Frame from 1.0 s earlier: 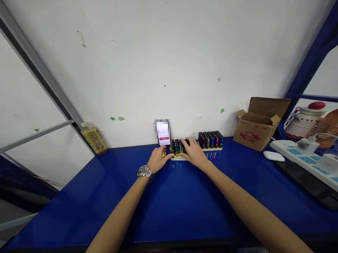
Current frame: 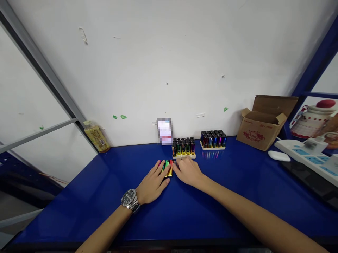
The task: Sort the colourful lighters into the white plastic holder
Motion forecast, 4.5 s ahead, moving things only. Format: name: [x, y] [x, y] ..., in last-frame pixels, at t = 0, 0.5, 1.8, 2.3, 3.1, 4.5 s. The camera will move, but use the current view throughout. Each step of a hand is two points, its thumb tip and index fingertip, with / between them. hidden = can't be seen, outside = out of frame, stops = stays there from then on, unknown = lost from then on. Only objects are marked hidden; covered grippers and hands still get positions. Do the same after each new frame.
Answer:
red and yellow lighter: [171, 168] [178, 167] [191, 154] [189, 153] [184, 150] [182, 152]
green and yellow lighter: [167, 164] [170, 156] [170, 156] [170, 156] [170, 156] [181, 166]
blue and yellow lighter: [163, 167] hidden hidden hidden hidden [170, 164]
left hand: [169, 179]/[171, 164] [173, 175]/[170, 160] [178, 167]/[174, 154] [178, 167]/[174, 154] [178, 167]/[174, 154] [176, 172]/[173, 164]
right hand: [175, 163]/[177, 165] [179, 168]/[179, 166] [190, 148]/[191, 158] [189, 144]/[188, 158] [182, 151]/[183, 147] [182, 169]/[183, 169]

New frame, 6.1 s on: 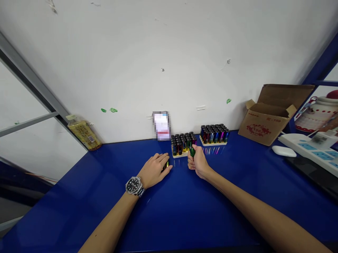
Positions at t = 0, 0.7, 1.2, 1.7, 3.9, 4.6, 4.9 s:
green and yellow lighter: [192, 152] [188, 144] [187, 146] stops
blue and yellow lighter: [167, 164] [167, 164] [170, 167] [177, 167] [190, 150] [192, 144] [192, 145]
pink and yellow lighter: hidden hidden [166, 170] hidden [171, 169] stops
right hand: [192, 145]/[191, 153] [188, 143]/[186, 146] [189, 146]/[190, 154] [187, 146]/[190, 153] [192, 143]/[187, 151] [187, 147]/[191, 143] [187, 146]/[192, 149]

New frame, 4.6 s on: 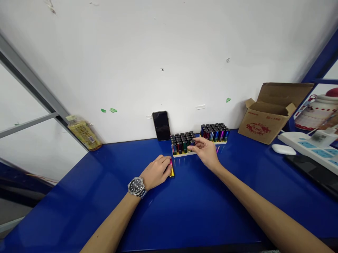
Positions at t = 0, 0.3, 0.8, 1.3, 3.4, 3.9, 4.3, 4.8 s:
pink and yellow lighter: [172, 169] [174, 169] [175, 168] [178, 165] [194, 146] [202, 141] [197, 141] [198, 142]
left hand: [171, 165]/[171, 167] [173, 166]/[173, 169] [170, 163]/[172, 166] [166, 156]/[168, 159] [166, 147]/[167, 150] stops
right hand: [187, 146]/[191, 142] [187, 145]/[192, 148] [180, 152]/[188, 160] [181, 167]/[180, 164] [189, 144]/[196, 154] [203, 134]/[201, 135] [194, 141]/[197, 140] [198, 141]/[199, 140]

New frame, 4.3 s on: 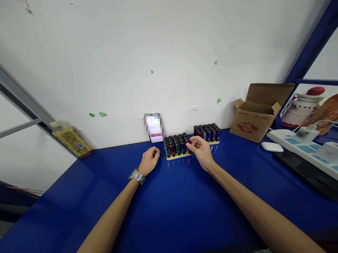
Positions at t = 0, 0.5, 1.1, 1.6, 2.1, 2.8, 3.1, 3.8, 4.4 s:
white holder tray of lighters: [176, 146] [176, 146] [176, 146] [177, 146] [181, 137] [181, 137] [181, 137] [179, 137] [185, 139]
white holder tray of lighters: [207, 134] [207, 134] [207, 134] [207, 134] [207, 134] [210, 140] [203, 162] [172, 163] [172, 163]
left hand: [159, 151]/[160, 154] [159, 151]/[160, 154] [160, 151]/[160, 154] [171, 159]/[166, 160] [174, 147]/[170, 150] [173, 148]/[169, 151] [165, 147]/[166, 149] [149, 145]/[154, 152] [150, 147]/[155, 153]
right hand: [186, 143]/[190, 142] [191, 142]/[191, 142] [188, 146]/[186, 144] [187, 154]/[192, 155] [193, 145]/[193, 149] [198, 136]/[199, 132] [188, 159]/[191, 150] [156, 132]/[164, 129] [173, 134]/[176, 134]

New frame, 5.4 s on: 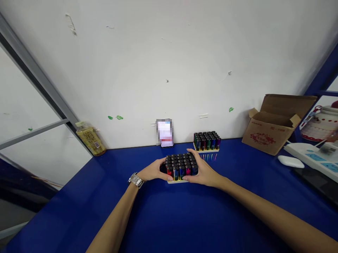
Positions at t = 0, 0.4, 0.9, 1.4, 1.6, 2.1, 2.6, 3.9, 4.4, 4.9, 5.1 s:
white holder tray of lighters: [181, 168] [189, 161] stops
bunch of colourful lighters: [169, 169] [177, 161] [178, 155] [172, 152] [166, 155] [171, 160] [167, 155] [157, 164] stops
left hand: [172, 180]/[178, 160] [184, 170]/[184, 150] [183, 163]/[179, 147] [171, 147]/[173, 148] [166, 150]/[164, 151] [184, 167]/[180, 155] [175, 151]/[173, 152] [162, 160]/[159, 158] [155, 156]/[148, 160] [154, 158]/[146, 156] [151, 158]/[140, 157]
right hand: [184, 180]/[186, 150] [192, 169]/[193, 147] stops

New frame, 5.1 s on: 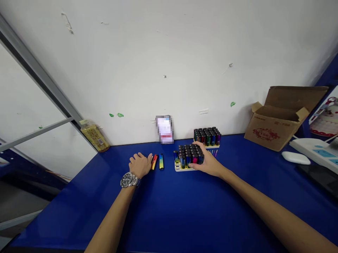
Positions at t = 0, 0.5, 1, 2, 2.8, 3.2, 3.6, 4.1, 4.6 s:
bunch of colourful lighters: [156, 162] [162, 161] [163, 152] [159, 154] [165, 152] [165, 152] [164, 150] [161, 153] [161, 153]
blue and yellow lighter: [176, 157] [176, 157] [176, 157] [172, 153] [171, 150] [171, 152] [170, 150] [171, 149] hidden
small bunch of yellow-ended lighters: hidden hidden hidden hidden hidden hidden [185, 162] [186, 160] [185, 152]
left hand: [151, 154]/[140, 153] [170, 161]/[167, 153] [170, 151]/[168, 145] [174, 146]/[174, 145] [174, 156]/[171, 144] [175, 156]/[175, 147] [173, 152]/[173, 143] [192, 168]/[189, 144] [188, 149]/[187, 142]

